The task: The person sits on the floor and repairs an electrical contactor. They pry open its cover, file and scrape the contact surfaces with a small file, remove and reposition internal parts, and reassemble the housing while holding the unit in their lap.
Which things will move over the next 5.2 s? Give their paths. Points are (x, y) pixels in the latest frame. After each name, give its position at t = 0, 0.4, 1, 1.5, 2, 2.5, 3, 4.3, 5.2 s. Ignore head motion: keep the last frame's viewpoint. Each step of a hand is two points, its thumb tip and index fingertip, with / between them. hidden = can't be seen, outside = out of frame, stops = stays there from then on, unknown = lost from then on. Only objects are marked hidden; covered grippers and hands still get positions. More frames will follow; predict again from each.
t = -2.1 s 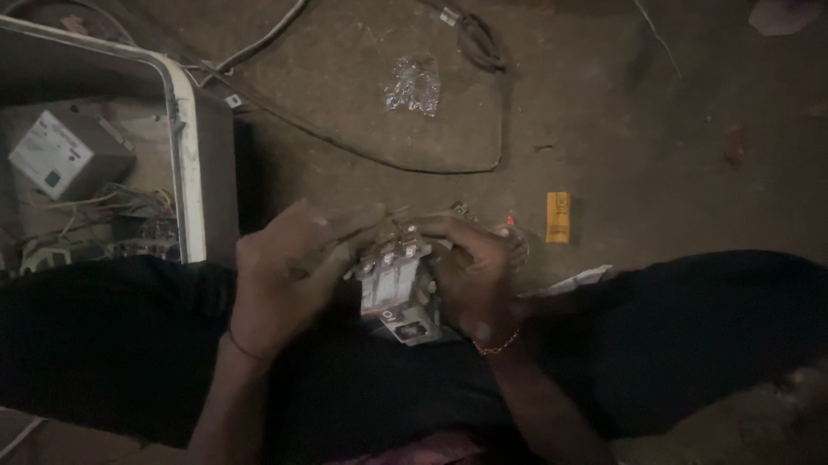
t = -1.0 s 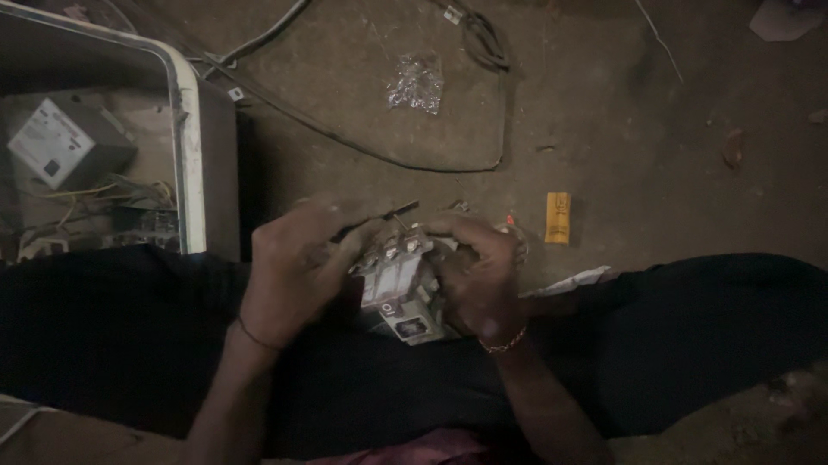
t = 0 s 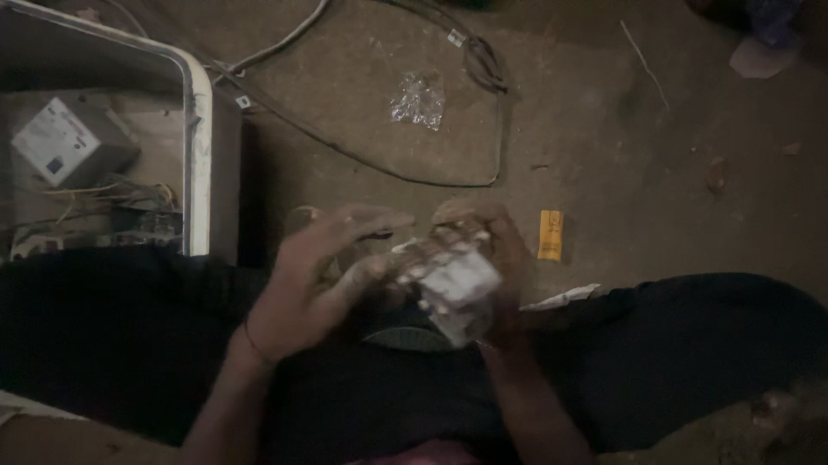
grey metal electrical contactor: (452, 282) (534, 252) (694, 319) (672, 309) (627, 288) (643, 295) (631, 299) (634, 291) (636, 298)
left hand: (387, 262)/(402, 219) (467, 254)/(459, 188) (477, 193)/(483, 177) (503, 176)/(501, 160) (602, 299)/(615, 271) (597, 308)/(634, 284) (597, 282)/(600, 240) (565, 302)/(599, 228) (579, 261)/(587, 235)
right hand: (451, 238)/(441, 218) (515, 220)/(519, 192) (713, 277)/(662, 247) (611, 260)/(644, 240) (583, 273)/(612, 253) (580, 275)/(606, 256) (590, 257)/(613, 239) (606, 270)/(622, 239) (601, 255)/(627, 234)

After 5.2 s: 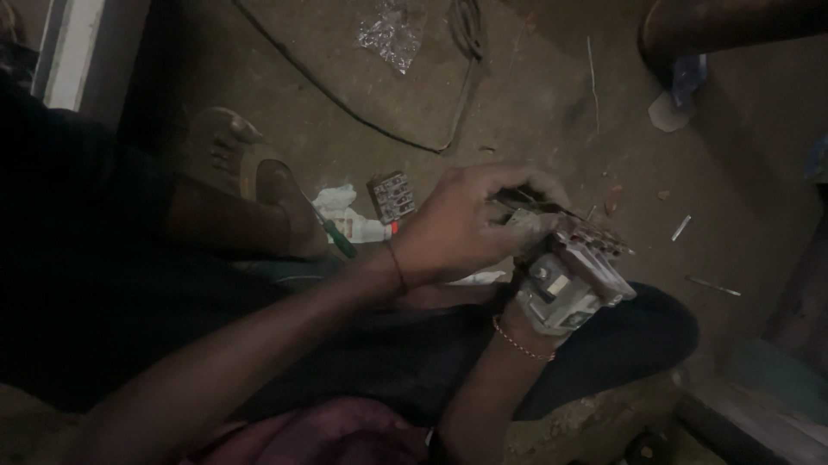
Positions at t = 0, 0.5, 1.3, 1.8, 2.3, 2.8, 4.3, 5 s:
grey metal electrical contactor: (572, 278) (558, 251) (546, 244) (528, 276) (512, 271) (483, 267) (330, 363) (307, 358)
left hand: (548, 227)/(559, 204) (523, 214)/(525, 176) (497, 232)/(511, 197) (486, 279)/(496, 244) (464, 227)/(487, 185) (447, 234)/(465, 182) (331, 311)/(346, 318) (302, 318)/(322, 323)
right hand: (539, 237)/(567, 221) (576, 253)/(566, 220) (532, 236)/(547, 212) (499, 246)/(507, 223) (519, 265)/(518, 229) (542, 243)/(523, 220) (381, 320)/(365, 297) (375, 324)/(357, 294)

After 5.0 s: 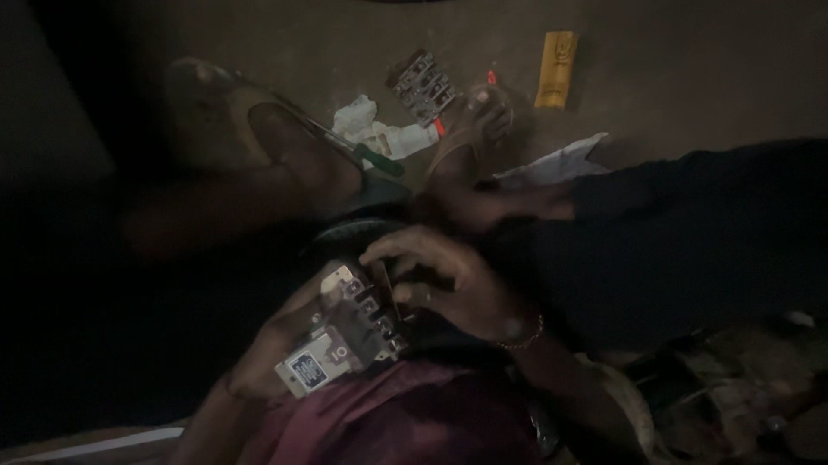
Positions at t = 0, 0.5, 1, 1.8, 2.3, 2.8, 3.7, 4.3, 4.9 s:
grey metal electrical contactor: (339, 336) (341, 338) (340, 333) (364, 326) (367, 339) (363, 341) (351, 365) stops
left hand: (329, 290)/(363, 275) (329, 295)/(369, 277) (329, 296)/(368, 273) (343, 292)/(374, 271) (338, 287)/(379, 279) (344, 292)/(379, 279) (340, 307)/(375, 303) (348, 315)/(378, 306) (353, 313)/(379, 311)
right hand: (395, 297)/(372, 258) (392, 303)/(365, 265) (391, 295)/(373, 273) (401, 286)/(395, 265) (399, 293)/(396, 271) (400, 294)/(394, 270) (400, 322)/(371, 276) (407, 311)/(382, 280) (381, 301)/(377, 275)

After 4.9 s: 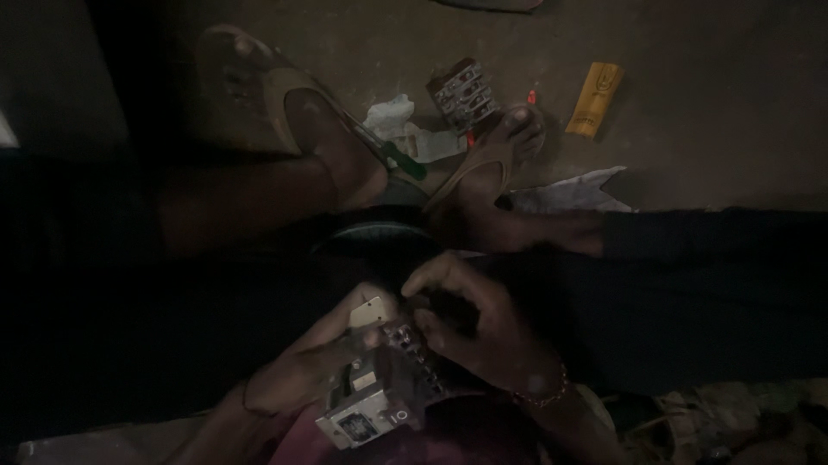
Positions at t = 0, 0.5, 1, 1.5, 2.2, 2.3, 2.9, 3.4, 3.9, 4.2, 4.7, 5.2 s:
grey metal electrical contactor: (375, 381) (374, 375) (369, 369) (375, 364) (379, 354) (377, 352) (366, 329) (372, 314) (399, 350) (429, 331) (461, 329) (457, 324)
left hand: (378, 326)/(399, 324) (371, 318)/(395, 314) (372, 316)/(395, 311) (376, 310)/(394, 312) (369, 301)/(390, 291) (367, 298)/(384, 287) (347, 295)/(375, 268) (357, 290)/(376, 257) (374, 321)/(388, 280) (393, 325)/(399, 275) (406, 344)/(411, 290) (397, 333)/(410, 293)
right hand: (415, 322)/(409, 292) (421, 317)/(405, 288) (426, 308)/(402, 283) (423, 306)/(409, 273) (420, 302)/(401, 265) (422, 305)/(406, 267) (441, 322)/(434, 273) (412, 328)/(422, 279) (434, 336)/(440, 287) (483, 301)/(446, 273) (489, 271)/(440, 247) (493, 270)/(438, 248)

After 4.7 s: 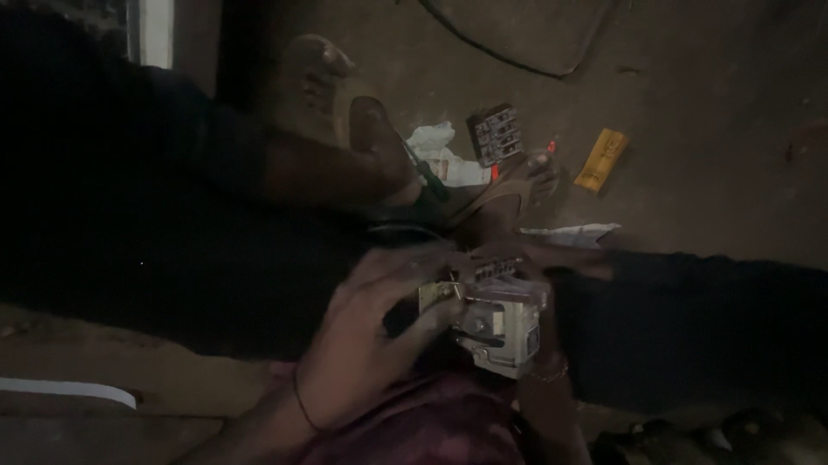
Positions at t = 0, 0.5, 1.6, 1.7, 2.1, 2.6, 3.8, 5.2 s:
grey metal electrical contactor: (490, 314) (486, 310) (477, 321) (477, 323) (477, 315) (451, 311) (474, 305) (472, 297)
left hand: (447, 311)/(458, 264) (440, 301)/(456, 268) (435, 309)/(447, 266) (435, 314)/(447, 268) (435, 299)/(442, 258) (436, 293)/(441, 262) (444, 314)/(436, 258) (438, 311)/(441, 279)
right hand: (518, 269)/(471, 249) (521, 269)/(468, 251) (522, 259)/(476, 244) (525, 258)/(479, 245) (513, 264)/(481, 246) (518, 294)/(470, 246) (516, 303)/(484, 234) (496, 292)/(474, 279)

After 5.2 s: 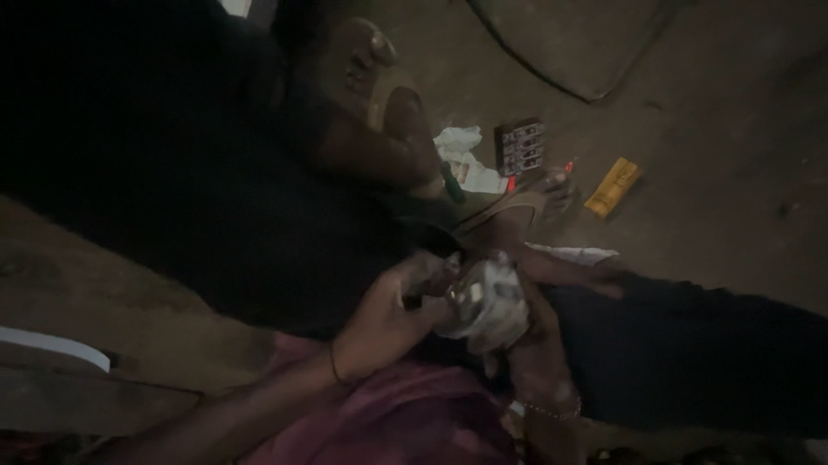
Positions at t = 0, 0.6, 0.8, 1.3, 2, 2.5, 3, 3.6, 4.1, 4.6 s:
grey metal electrical contactor: (486, 300) (487, 311) (471, 318) (467, 301) (422, 306) (426, 301) (418, 292) (424, 284) (424, 272) (396, 273)
left hand: (454, 308)/(459, 278) (460, 291)/(476, 244) (453, 290)/(472, 256) (440, 287)/(448, 268) (436, 312)/(444, 256) (437, 319)/(438, 251) (418, 288)/(427, 259) (408, 268)/(424, 243) (441, 324)/(435, 239) (422, 303)/(422, 284)
right hand: (509, 298)/(486, 284) (509, 293)/(511, 269) (498, 304)/(507, 274) (509, 296)/(500, 278) (476, 309)/(487, 265) (462, 310)/(485, 263) (454, 294)/(465, 263) (470, 288)/(463, 264) (473, 285)/(470, 263) (462, 302)/(465, 281)

